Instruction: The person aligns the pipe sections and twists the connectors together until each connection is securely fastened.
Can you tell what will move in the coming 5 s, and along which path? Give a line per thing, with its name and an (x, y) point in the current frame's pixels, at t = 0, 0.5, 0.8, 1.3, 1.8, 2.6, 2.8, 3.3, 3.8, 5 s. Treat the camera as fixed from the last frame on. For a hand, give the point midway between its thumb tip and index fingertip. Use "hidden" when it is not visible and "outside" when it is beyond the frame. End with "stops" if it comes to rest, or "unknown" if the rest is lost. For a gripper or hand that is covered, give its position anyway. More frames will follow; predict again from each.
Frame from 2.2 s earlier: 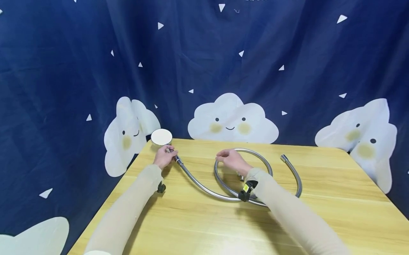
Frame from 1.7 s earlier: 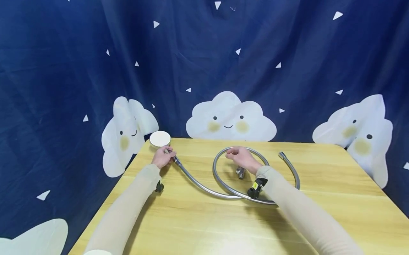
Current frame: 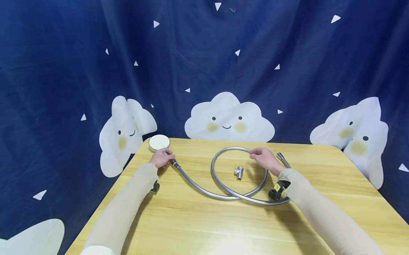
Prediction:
left hand: (171, 156) (170, 156) (170, 156) (177, 155) (188, 157) (207, 161) (207, 160) (215, 160) (222, 160) (234, 166)
right hand: (249, 155) (248, 155) (250, 155) (256, 155) (262, 156) (278, 154) (281, 154) (284, 155) (285, 155) (288, 158)

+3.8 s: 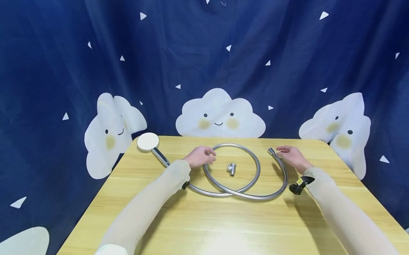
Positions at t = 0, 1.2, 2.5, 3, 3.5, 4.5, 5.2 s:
left hand: (214, 158) (227, 163) (230, 169) (230, 169) (230, 169) (228, 172) (232, 170)
right hand: (276, 151) (279, 154) (281, 154) (278, 156) (277, 159) stops

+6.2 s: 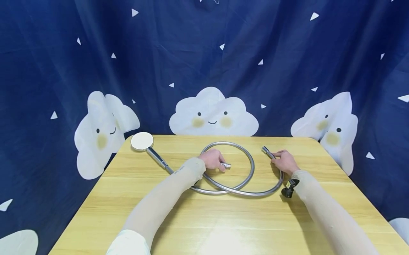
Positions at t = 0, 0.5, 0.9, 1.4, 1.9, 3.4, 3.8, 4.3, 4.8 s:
small chrome T-shaped connector: (226, 166) (224, 164) (223, 164) (221, 162) (219, 162) (219, 155) stops
left hand: (225, 169) (224, 168) (223, 167) (221, 167) (218, 166) (218, 161) (218, 158) (218, 156) (219, 155)
right hand: (272, 157) (272, 155) (272, 154) (272, 154) (270, 151) (258, 143) (252, 143) (247, 144) (245, 146)

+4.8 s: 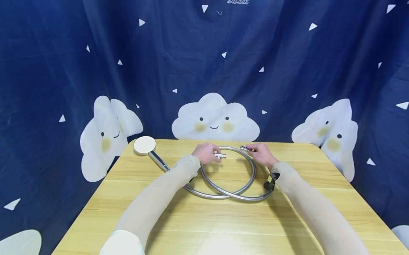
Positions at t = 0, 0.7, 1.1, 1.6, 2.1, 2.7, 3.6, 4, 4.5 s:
left hand: (220, 158) (223, 156) (225, 156) (227, 155) (228, 155) stops
right hand: (246, 150) (242, 152) (239, 153) stops

